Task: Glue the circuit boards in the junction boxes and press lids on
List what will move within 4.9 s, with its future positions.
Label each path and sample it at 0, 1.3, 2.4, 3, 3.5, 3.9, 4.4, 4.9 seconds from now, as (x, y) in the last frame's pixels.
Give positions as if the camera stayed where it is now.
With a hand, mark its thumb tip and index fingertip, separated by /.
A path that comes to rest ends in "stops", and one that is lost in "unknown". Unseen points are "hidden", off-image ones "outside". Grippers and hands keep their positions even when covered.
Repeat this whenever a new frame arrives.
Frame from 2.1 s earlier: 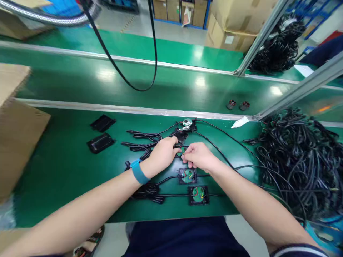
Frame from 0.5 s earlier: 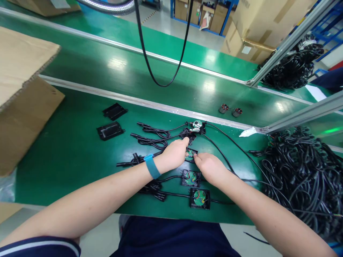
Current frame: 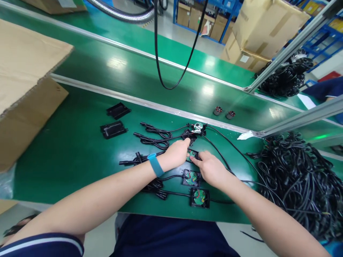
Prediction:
black junction box with green circuit board and cables: (192, 156) (189, 157) (188, 157) (188, 162) stops
black junction box with green circuit board and cables: (190, 134) (190, 134) (190, 134) (190, 136) (192, 137) (192, 140) (189, 144) (189, 145)
left hand: (186, 154)/(188, 148) (188, 154)/(181, 158) (181, 152)/(180, 158) (190, 140)/(187, 134) (186, 134)/(188, 130) (191, 136)/(189, 133) (189, 142)/(186, 142) (187, 143)/(184, 142)
right hand: (199, 163)/(190, 156) (193, 164)/(186, 154) (192, 164)/(184, 156) (203, 141)/(203, 136) (199, 148)/(195, 149) (198, 149)/(196, 152) (198, 153)/(196, 156) (199, 151)/(197, 155)

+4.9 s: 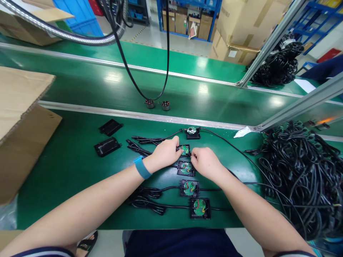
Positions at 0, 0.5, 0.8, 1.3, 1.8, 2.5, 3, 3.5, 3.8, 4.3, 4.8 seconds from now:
black junction box with green circuit board and cables: (184, 150) (184, 149) (184, 149) (184, 150) (185, 150) (184, 152) (182, 152) (182, 152) (182, 152) (182, 152) (183, 157)
left hand: (182, 149)/(178, 148) (181, 151)/(179, 146) (181, 150)/(179, 146) (181, 151)/(180, 147) (181, 151)/(180, 148) (181, 152)/(181, 148) (179, 155)/(175, 154) (178, 150)/(174, 156) (178, 151)/(175, 155) (178, 151)/(173, 155) (176, 157)/(168, 158)
right hand: (194, 156)/(193, 160) (193, 153)/(191, 153) (192, 150)/(189, 149) (190, 154)/(188, 152) (193, 150)/(189, 151) (191, 156)/(185, 151) (191, 158)/(184, 154) (190, 158)/(184, 153) (190, 158)/(184, 153) (190, 158)/(178, 152) (191, 159)/(179, 157)

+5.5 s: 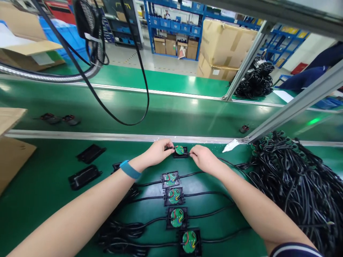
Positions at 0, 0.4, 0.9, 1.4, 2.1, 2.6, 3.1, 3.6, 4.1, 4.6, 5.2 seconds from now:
left hand: (174, 150)/(173, 150) (182, 150)/(177, 149) (179, 153)/(175, 147) (179, 155)/(178, 150) (179, 156)/(178, 150) (180, 156)/(178, 150) (179, 157)/(178, 150) (180, 157)/(179, 151) (174, 156)/(174, 154) (176, 154)/(176, 156) (173, 155)/(174, 158)
right hand: (191, 155)/(189, 157) (190, 156)/(186, 152) (190, 156)/(186, 156) (190, 157)/(188, 159) (190, 155)/(186, 153) (189, 154)/(185, 152) (189, 159)/(186, 157) (191, 162)/(183, 157) (185, 162)/(183, 160) (184, 162)/(184, 160) (184, 163)/(180, 158)

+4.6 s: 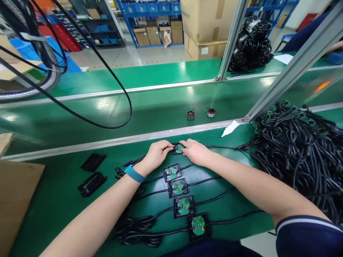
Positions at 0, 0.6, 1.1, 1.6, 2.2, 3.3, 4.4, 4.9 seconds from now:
black junction box with green circuit board and cables: (178, 187) (178, 187) (178, 187) (178, 187) (178, 187) (178, 187) (177, 133) (186, 84)
black junction box with green circuit board and cables: (173, 172) (173, 172) (173, 172) (173, 172) (173, 172) (164, 178) (174, 128) (186, 79)
black junction box with green circuit board and cables: (178, 148) (177, 150) (176, 150) (176, 149) (166, 172) (163, 174) (171, 121) (186, 75)
left hand: (172, 147)/(173, 149) (170, 149)/(172, 151) (169, 150)/(171, 153) (170, 150)/(171, 154) (151, 187)/(146, 162) (136, 181)/(141, 185) (146, 133)/(145, 136) (162, 79)/(163, 81)
right hand: (183, 153)/(183, 152) (183, 154)/(178, 150) (182, 154)/(173, 149) (182, 155)/(172, 154) (179, 173)/(162, 164) (171, 181)/(158, 162) (245, 110)/(244, 112) (225, 60)/(239, 62)

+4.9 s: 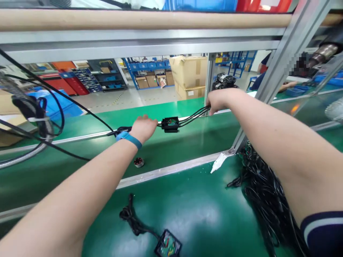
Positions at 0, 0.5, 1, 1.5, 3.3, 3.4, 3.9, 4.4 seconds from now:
black junction box with green circuit board and cables: outside outside outside outside (154, 244) (154, 243) outside (151, 245)
black junction box with green circuit board and cables: (168, 245) (168, 245) (168, 245) (170, 252) (162, 236) (161, 237) (162, 241) (163, 236)
black junction box with green circuit board and cables: (171, 129) (151, 144) (95, 173) stops
black junction box with green circuit board and cables: (170, 126) (150, 143) (93, 167) stops
black junction box with green circuit board and cables: (170, 122) (150, 141) (91, 165) stops
left hand: (150, 127)/(152, 127) (136, 145)/(138, 146) (148, 164)/(146, 157) outside/(148, 252) (118, 252)/(116, 256) (117, 254)/(116, 256) outside (119, 249)/(128, 236)

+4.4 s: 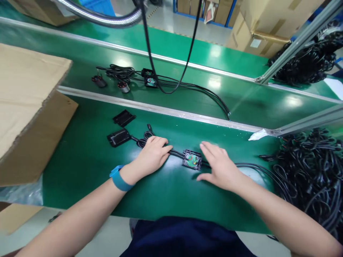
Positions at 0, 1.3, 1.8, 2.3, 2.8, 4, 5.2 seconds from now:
black junction box with green circuit board and cables: (151, 81) (121, 70) (125, 101) (132, 130) (128, 132) (128, 134) (125, 138)
black junction box with green circuit board and cables: (148, 74) (119, 61) (128, 90) (132, 109) (134, 118) (133, 117) (142, 127)
black junction box with green circuit board and cables: (147, 72) (118, 58) (129, 85) (136, 106) (127, 106) (149, 103) (145, 117)
left hand: (168, 151)/(172, 148) (162, 156)/(165, 143) (119, 95)/(139, 96) (139, 117)/(141, 114) (134, 115)/(142, 114) (138, 121)/(141, 116) (135, 120)/(141, 120)
right hand: (200, 173)/(198, 145) (142, 75)/(144, 74) (151, 103)/(152, 103) (142, 140)/(153, 127) (155, 110)/(156, 118) (169, 111)/(172, 116) (165, 122)/(161, 123)

